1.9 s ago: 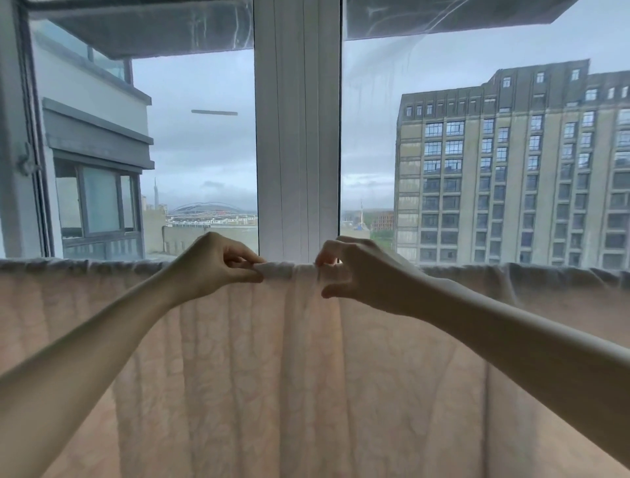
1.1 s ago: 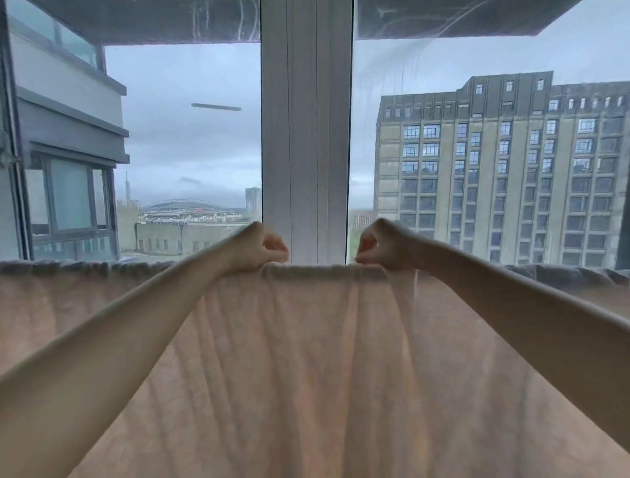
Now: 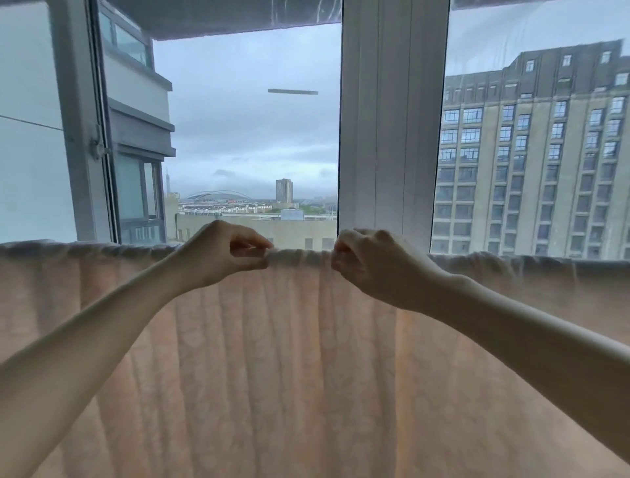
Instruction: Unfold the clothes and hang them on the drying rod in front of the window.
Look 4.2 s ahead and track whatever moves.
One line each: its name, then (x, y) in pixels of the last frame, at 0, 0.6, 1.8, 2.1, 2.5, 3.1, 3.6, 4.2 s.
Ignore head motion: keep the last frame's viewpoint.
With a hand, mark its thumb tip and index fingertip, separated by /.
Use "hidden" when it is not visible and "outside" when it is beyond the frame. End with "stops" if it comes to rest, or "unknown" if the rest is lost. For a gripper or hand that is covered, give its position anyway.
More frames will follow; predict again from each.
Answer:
pink patterned bed sheet: (345, 370) (312, 353) (255, 357) (199, 362) (167, 370) (196, 348) (143, 338) (75, 330)
left hand: (268, 267)/(275, 249) (272, 215)/(271, 221) (206, 249)/(214, 248) (146, 253)/(161, 244) (142, 234)/(141, 239) (170, 230)/(171, 231) (94, 241)/(99, 249) (12, 257)/(22, 245)
right hand: (330, 259)/(339, 255) (348, 200)/(352, 213) (233, 265)/(229, 248) (185, 264)/(191, 246) (197, 237)/(195, 237) (213, 225)/(213, 224) (111, 246)/(123, 242) (45, 249)/(58, 245)

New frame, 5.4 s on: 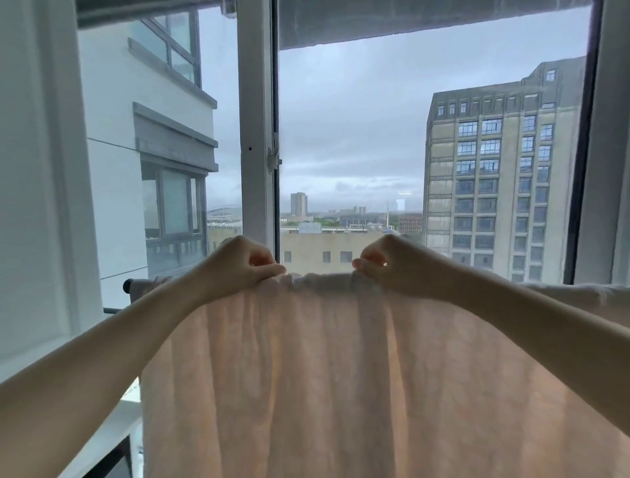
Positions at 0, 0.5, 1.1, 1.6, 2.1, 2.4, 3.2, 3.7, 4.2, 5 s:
pink patterned bed sheet: (384, 384) (339, 393) (278, 379) (260, 383) (257, 382) (246, 378) (146, 373) (133, 395) (155, 399) (233, 381)
left hand: (285, 269)/(274, 280) (206, 305)/(205, 280) (168, 256)/(166, 254) (129, 278)/(124, 296) (123, 290)/(128, 298) (128, 288)/(128, 299) outside outside outside (140, 317)/(131, 333)
right hand: (353, 263)/(381, 281) (254, 296)/(259, 268) (233, 246)/(242, 247) (241, 269)/(246, 270) (235, 268)/(241, 269) (203, 268)/(210, 273) (120, 255)/(124, 258) (102, 284)/(111, 283) (123, 284)/(129, 285) (210, 284)/(209, 284)

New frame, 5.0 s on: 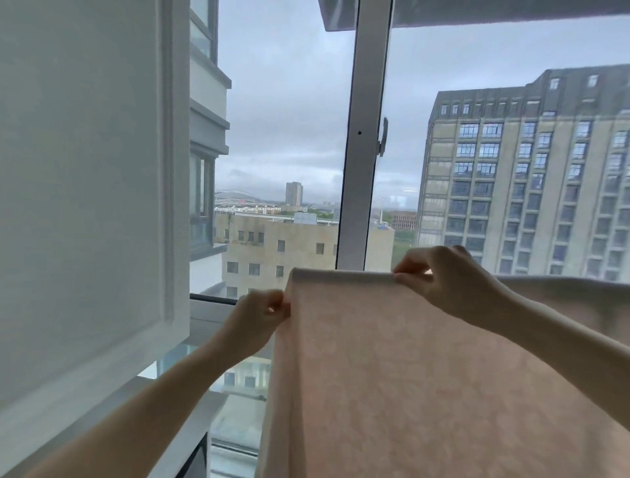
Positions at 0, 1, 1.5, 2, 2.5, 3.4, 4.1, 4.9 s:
pink patterned bed sheet: (438, 384) (523, 394) (562, 399) (599, 398) (611, 400) outside outside outside
left hand: (288, 306)/(285, 324) (385, 270)/(384, 282) (430, 280)/(425, 263) (486, 296)/(481, 279) (489, 293)/(480, 277) (585, 335)/(589, 280) (583, 335)/(574, 276) outside
right hand: (394, 278)/(392, 277) (501, 275)/(500, 278) (532, 263)/(534, 268) (588, 280)/(572, 265) outside outside outside outside

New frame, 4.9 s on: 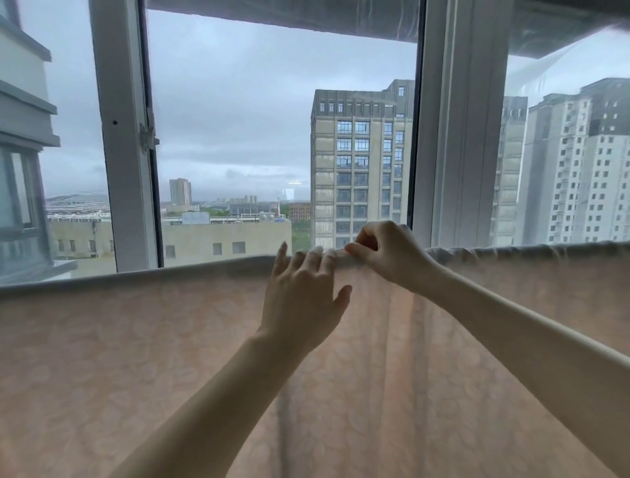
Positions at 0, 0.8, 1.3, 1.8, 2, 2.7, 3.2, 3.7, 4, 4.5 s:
pink patterned bed sheet: (359, 375) (372, 367) (378, 360) (389, 359) (398, 357) (415, 356) (424, 357) (457, 358) (468, 359) (457, 349)
left hand: (348, 285)/(330, 251) (350, 289)/(345, 244) (345, 284)/(347, 245) (363, 285)/(359, 246) (394, 284)/(382, 247) (405, 284)/(400, 247) (410, 285)/(408, 247) (469, 281)/(447, 250) (459, 280)/(442, 249) (454, 278)/(443, 249)
right hand: (344, 246)/(352, 249) (378, 243)/(385, 252) (410, 256)/(405, 250) (432, 243)/(427, 241) (430, 245)/(425, 240) (460, 228)/(456, 225) (487, 235)/(483, 234) (486, 233)/(483, 233) (487, 241)/(483, 240) (467, 234)/(467, 240)

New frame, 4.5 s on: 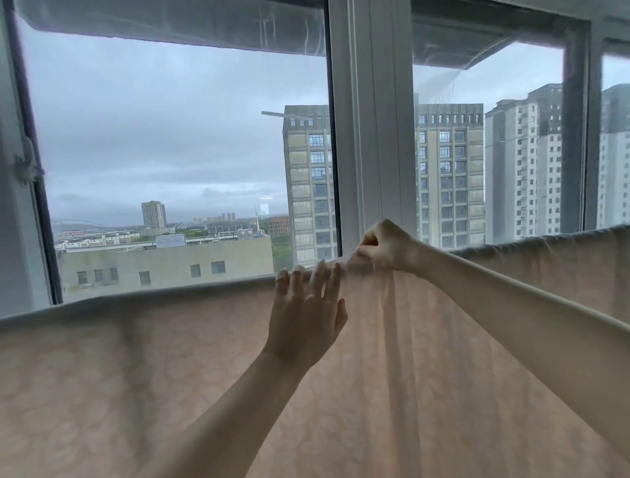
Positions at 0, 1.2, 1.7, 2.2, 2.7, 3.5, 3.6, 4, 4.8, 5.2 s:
pink patterned bed sheet: (345, 376) (361, 361) (361, 355) (404, 351) (394, 346) (405, 348) (406, 347) (425, 348) (454, 341) (458, 335)
left hand: (336, 300)/(329, 269) (352, 295)/(342, 260) (352, 293)/(343, 261) (400, 281)/(381, 259) (388, 284)/(372, 258) (388, 281)/(374, 256) (387, 281)/(375, 256) (421, 276)/(406, 253) (445, 279)/(433, 247) (446, 278)/(432, 247)
right hand: (356, 250)/(359, 256) (411, 238)/(400, 244) (402, 240)/(402, 244) (418, 247)/(413, 226) (436, 258)/(430, 250) (461, 241)/(458, 240) (474, 230)/(468, 227) (477, 235)/(472, 235) (478, 232)/(471, 234) (509, 239)/(505, 236)

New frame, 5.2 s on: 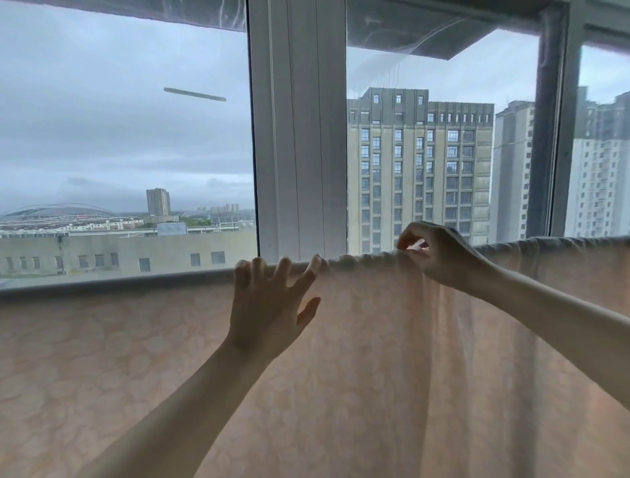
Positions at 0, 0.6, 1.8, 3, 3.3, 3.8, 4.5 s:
pink patterned bed sheet: (320, 370) (322, 366) (379, 359) (408, 358) (410, 355) (438, 351) (439, 346)
left hand: (315, 298)/(307, 258) (321, 297)/(313, 258) (393, 288)/(368, 254) (395, 289)/(381, 255) (390, 289)/(378, 256) (458, 287)/(441, 251) (463, 287)/(451, 251)
right hand: (405, 252)/(400, 248) (426, 239)/(423, 239) (404, 218)/(416, 236) (459, 253)/(454, 247) (475, 223)/(470, 221) (488, 237)/(483, 235) (461, 246)/(462, 251)

